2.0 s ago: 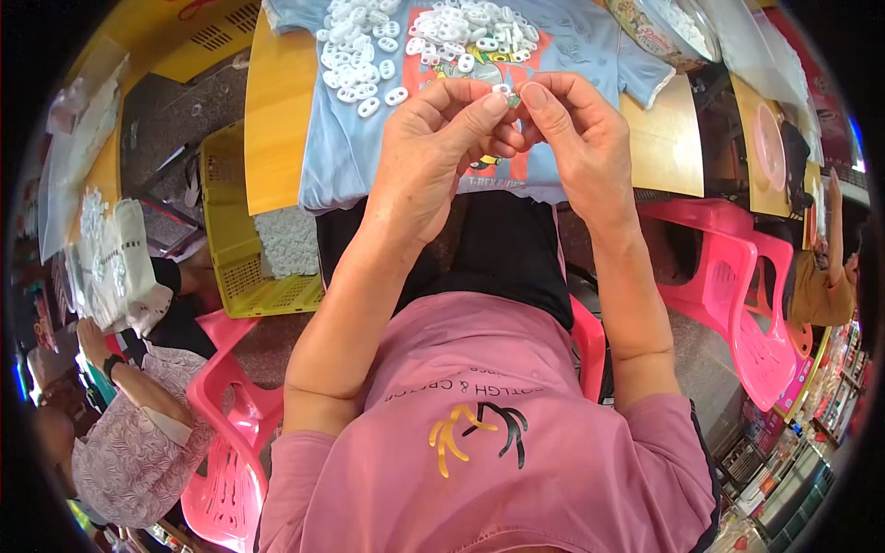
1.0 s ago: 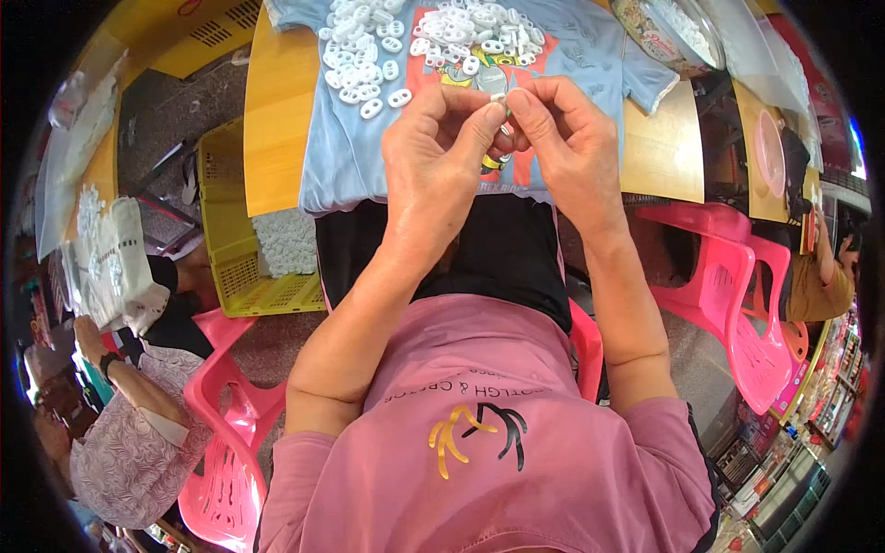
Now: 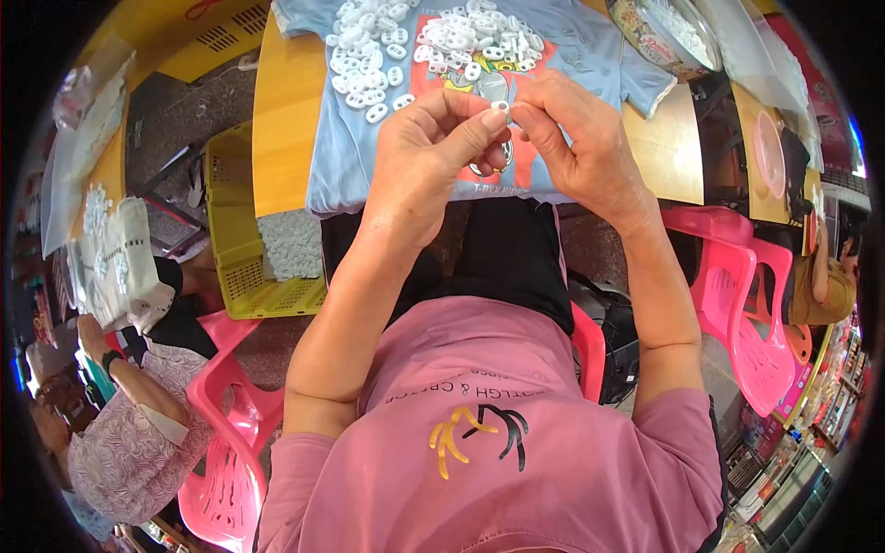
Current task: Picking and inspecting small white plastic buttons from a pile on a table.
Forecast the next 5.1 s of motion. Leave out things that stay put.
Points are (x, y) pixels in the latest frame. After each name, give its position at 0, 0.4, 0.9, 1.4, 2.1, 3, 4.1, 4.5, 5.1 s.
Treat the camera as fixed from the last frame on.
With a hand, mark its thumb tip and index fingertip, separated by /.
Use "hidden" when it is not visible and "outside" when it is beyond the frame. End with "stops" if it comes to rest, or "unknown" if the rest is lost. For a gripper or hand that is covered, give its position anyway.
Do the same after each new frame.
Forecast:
white oval plastic button: (499, 108) (490, 109) (441, 159) (408, 137) (416, 126) (466, 89) stops
left hand: (500, 111)/(494, 118) (491, 113)/(485, 117) (439, 165)/(435, 166) (406, 142)/(406, 139) (414, 130)/(416, 128) (466, 92)/(466, 93) (476, 97)/(472, 103) stops
right hand: (521, 112)/(527, 105) (509, 115)/(516, 108) (464, 171)/(471, 164) (543, 102)/(544, 95) (497, 81)/(490, 71) (516, 93)/(513, 72) unknown

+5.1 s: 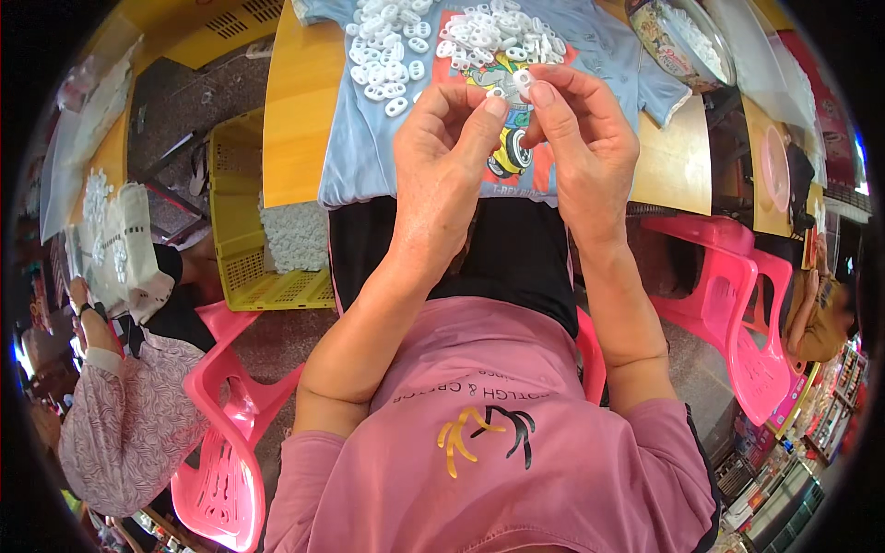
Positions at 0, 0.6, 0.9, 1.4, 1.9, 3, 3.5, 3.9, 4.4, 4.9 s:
white oval plastic button: (495, 94) (496, 93) (496, 93) (497, 95) (496, 113) (309, 166) hidden hidden hidden hidden
white oval plastic button: (523, 82) (519, 86) (521, 83) (510, 87) (500, 100) (316, 161) hidden hidden hidden hidden
white oval plastic button: hidden hidden hidden hidden hidden hidden hidden (455, 69) (455, 70) (492, 110)
left hand: (500, 100)/(493, 103) (499, 100)/(490, 103) (500, 99)/(491, 102) (502, 100)/(499, 107) (486, 105)/(480, 89) (323, 166)/(340, 132) (266, 226)/(249, 203) (359, 175)/(356, 148) (432, 111)/(430, 91) (489, 115)/(482, 108)
right hand: (542, 93)/(537, 73) (548, 87)/(522, 74) (544, 91)/(530, 72) (528, 99)/(524, 81) (531, 106)/(522, 65) (501, 111)/(492, 81) (469, 63)/(477, 57) (465, 73)/(476, 64) (471, 69)/(480, 71) (509, 121)/(503, 121)

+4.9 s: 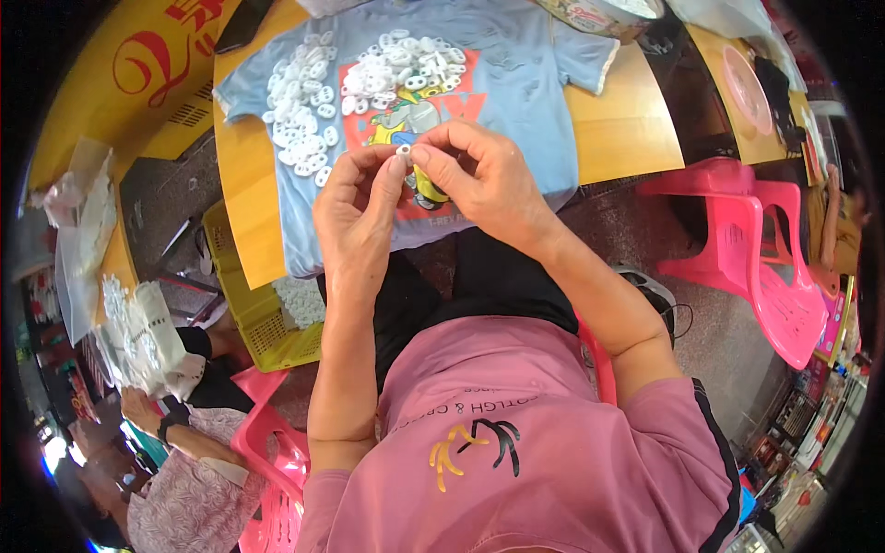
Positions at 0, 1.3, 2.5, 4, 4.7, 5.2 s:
white oval plastic button: (404, 152) (444, 161) (427, 149) stops
left hand: (400, 160)/(396, 153) (444, 164)/(440, 161) (426, 152)/(427, 151) stops
right hand: (421, 157)/(420, 157) (509, 112)/(511, 103) (448, 138)/(442, 139) (441, 143)/(447, 135) (446, 139)/(451, 133) (435, 146)/(440, 137)

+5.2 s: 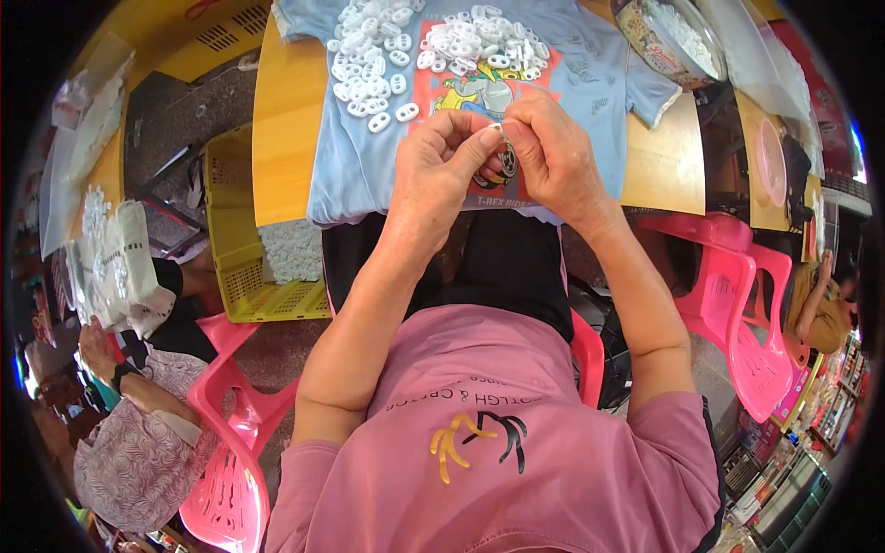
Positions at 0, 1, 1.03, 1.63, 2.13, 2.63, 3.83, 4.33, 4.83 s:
white oval plastic button: (495, 129) (455, 116) (456, 119) (463, 129) (456, 128) (455, 128) (486, 133) (482, 124) (483, 124)
white oval plastic button: hidden hidden hidden hidden (528, 69) (520, 72) (503, 113) stops
left hand: (496, 130)/(494, 131) (456, 120)/(454, 117) (452, 122)/(451, 119) (461, 132)/(459, 128) (454, 132)/(452, 128) (452, 131)/(450, 127) (485, 142)/(480, 129) (483, 127)/(479, 127) (484, 127)/(478, 128)
right hand: (507, 126)/(514, 119) (499, 95)/(499, 86) (495, 86)/(494, 77) (452, 63)/(449, 50) (542, 72)/(527, 55) (537, 74)/(527, 63) (527, 114)/(505, 101) (534, 113)/(514, 101) (527, 117)/(513, 99)

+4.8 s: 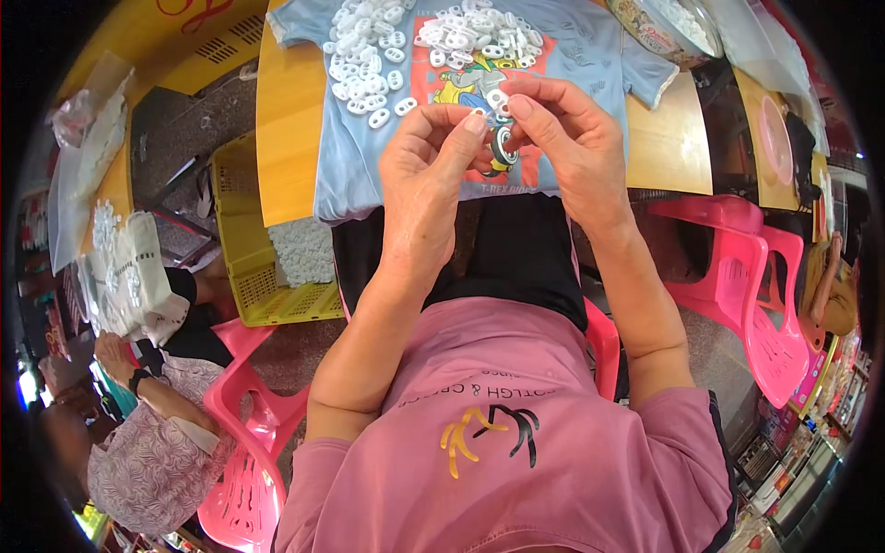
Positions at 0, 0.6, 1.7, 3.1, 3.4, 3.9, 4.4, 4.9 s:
right hand: (522, 103)/(507, 87) (522, 105)/(507, 90) (515, 108)/(502, 94) (507, 108)/(497, 92) (507, 114)/(500, 92) (503, 117)/(494, 97) (511, 109)/(501, 94) (509, 111)/(498, 97)

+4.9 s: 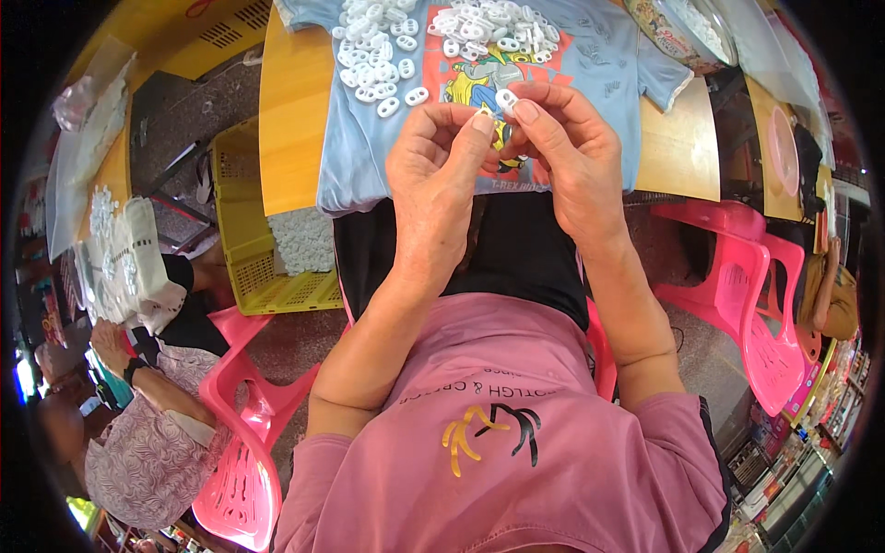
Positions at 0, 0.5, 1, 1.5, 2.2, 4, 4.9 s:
white oval plastic button: (484, 113) (485, 115) (487, 117) (486, 114) (488, 114) (493, 127) (461, 151)
white oval plastic button: (506, 101) (503, 104) (516, 99) (508, 104) (512, 104) (501, 115) (463, 147)
left hand: (483, 116)/(480, 118) (488, 120)/(480, 121) (487, 120)/(480, 121) (487, 116)/(484, 118) (490, 119)/(483, 120) (491, 128)/(499, 110) (465, 158)/(501, 145)
right hand: (527, 107)/(515, 91) (524, 113)/(515, 96) (534, 108)/(522, 91) (534, 106)/(513, 94) (537, 105)/(519, 92) (527, 125)/(523, 77) (492, 157)/(503, 82)

